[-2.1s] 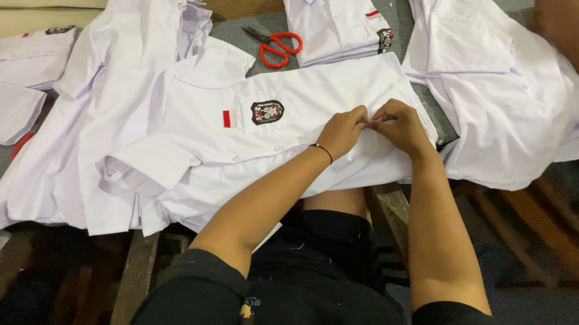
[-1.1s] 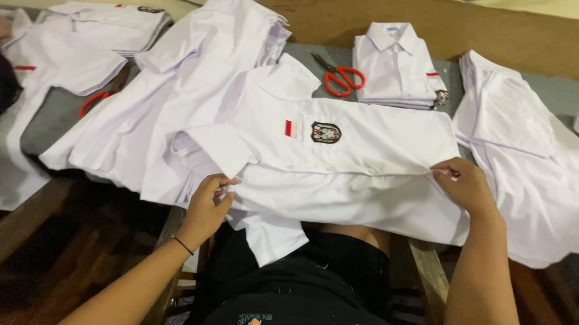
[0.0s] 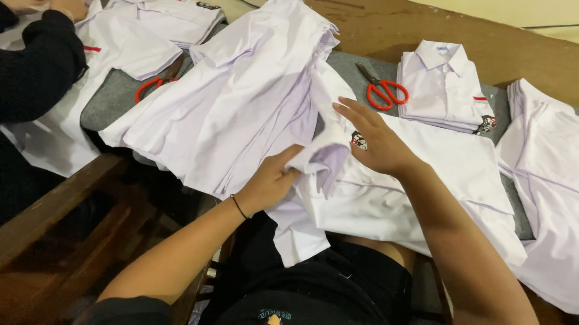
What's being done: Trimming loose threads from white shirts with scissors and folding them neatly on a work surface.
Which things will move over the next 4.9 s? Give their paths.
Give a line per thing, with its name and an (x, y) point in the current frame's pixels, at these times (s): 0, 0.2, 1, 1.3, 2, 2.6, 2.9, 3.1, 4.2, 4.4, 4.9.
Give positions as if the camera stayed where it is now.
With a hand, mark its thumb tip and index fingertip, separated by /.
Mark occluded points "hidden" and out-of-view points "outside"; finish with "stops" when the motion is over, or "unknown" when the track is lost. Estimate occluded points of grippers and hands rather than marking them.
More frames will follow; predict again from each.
white short-sleeved shirt with flag patch and crest: (380, 188) (385, 186) (344, 210) (373, 193) (365, 164) (368, 145) (368, 135) (366, 140) (369, 131) (370, 133) (367, 143)
left hand: (299, 177)/(318, 156) (301, 167)/(316, 161) (248, 133)/(273, 112) (332, 91)/(328, 98) (329, 97)/(334, 93) (354, 107)/(361, 99) (358, 103)/(348, 100) (359, 94)/(346, 97) (364, 90)/(366, 90) (366, 102)/(366, 100) (356, 107)/(363, 111)
right hand: (341, 145)/(332, 110) (361, 153)/(361, 143) (522, 248)/(540, 261) (516, 157)/(513, 169) (433, 130)/(432, 126) (379, 96)/(373, 93) (387, 102)/(397, 115) (382, 111)/(390, 112) (386, 107)/(381, 100) (378, 107)/(377, 104) (376, 118)/(375, 109)

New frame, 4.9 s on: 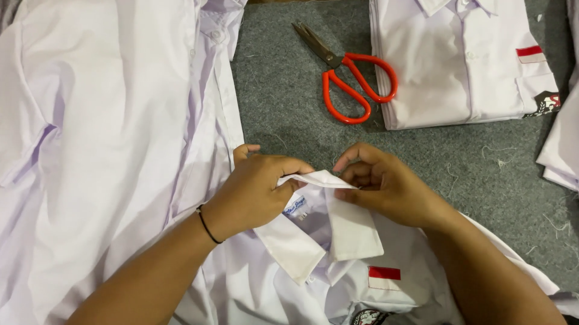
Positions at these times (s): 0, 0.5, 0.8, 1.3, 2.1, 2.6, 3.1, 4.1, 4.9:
white short-sleeved shirt with flag patch and crest: (330, 271) (327, 270) (328, 268) (328, 264) (330, 268) (331, 269) (327, 271) (325, 268) (326, 259)
left hand: (300, 183)/(315, 176) (301, 195)/(315, 198) (295, 201)/(314, 198) (301, 181)/(308, 145) (342, 227)/(316, 230) (335, 231)/(313, 235) (336, 201)/(333, 187) (309, 163)/(318, 151) (284, 153)/(297, 155)
right hand: (340, 196)/(335, 171) (351, 192)/(340, 175) (351, 197)/(339, 183) (351, 166)/(342, 153) (344, 156)/(345, 145) (345, 163)/(344, 148) (346, 161)/(347, 177) (356, 193)/(336, 147) (381, 174)/(370, 159)

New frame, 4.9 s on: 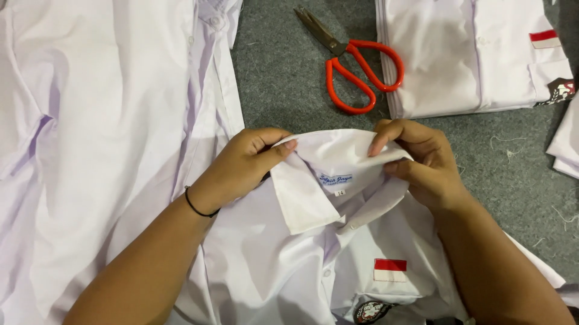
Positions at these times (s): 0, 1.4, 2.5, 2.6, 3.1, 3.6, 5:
white short-sleeved shirt with flag patch and crest: (330, 257) (329, 252) (322, 253) stops
left hand: (286, 149)/(299, 152) (282, 166)/(285, 165) (279, 156)/(293, 153) (276, 173)/(302, 149) (275, 196)/(301, 134) (273, 195)/(316, 200) (300, 172)/(290, 181)
right hand: (386, 170)/(374, 156) (353, 168)/(353, 166) (357, 155)/(354, 151) (360, 151)/(359, 149) (355, 155)/(356, 153) (349, 152)/(352, 148) (331, 205)/(323, 198)

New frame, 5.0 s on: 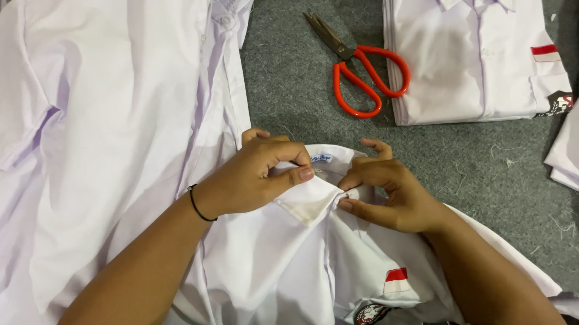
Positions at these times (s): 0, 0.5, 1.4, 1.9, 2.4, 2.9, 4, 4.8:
left hand: (310, 173)/(301, 182) (318, 175)/(305, 182) (294, 181)/(327, 171) (293, 174)/(319, 175) (307, 173)/(317, 139) (301, 169)/(295, 163) (285, 183)/(287, 192) (281, 176)/(280, 193)
right hand: (340, 207)/(333, 200) (340, 209)/(335, 208) (355, 184)/(362, 171) (349, 176)/(348, 174) (351, 172)/(346, 169) (352, 167)/(347, 165) (341, 170)/(343, 171) (335, 171)/(339, 169)

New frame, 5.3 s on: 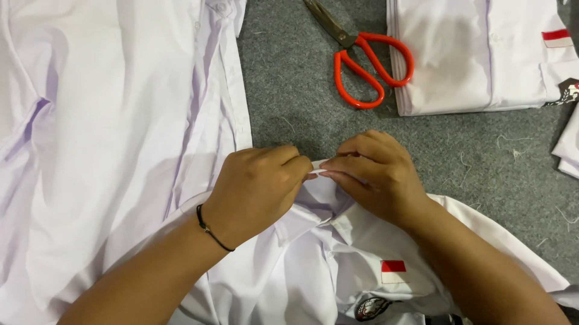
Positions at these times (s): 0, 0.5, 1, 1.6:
left hand: (295, 164)/(290, 183) (300, 171)/(302, 165) (266, 166)/(269, 182) (261, 149)/(259, 158)
right hand: (324, 169)/(326, 164) (331, 161)/(329, 156) (331, 163)/(329, 156) (355, 138)/(345, 126)

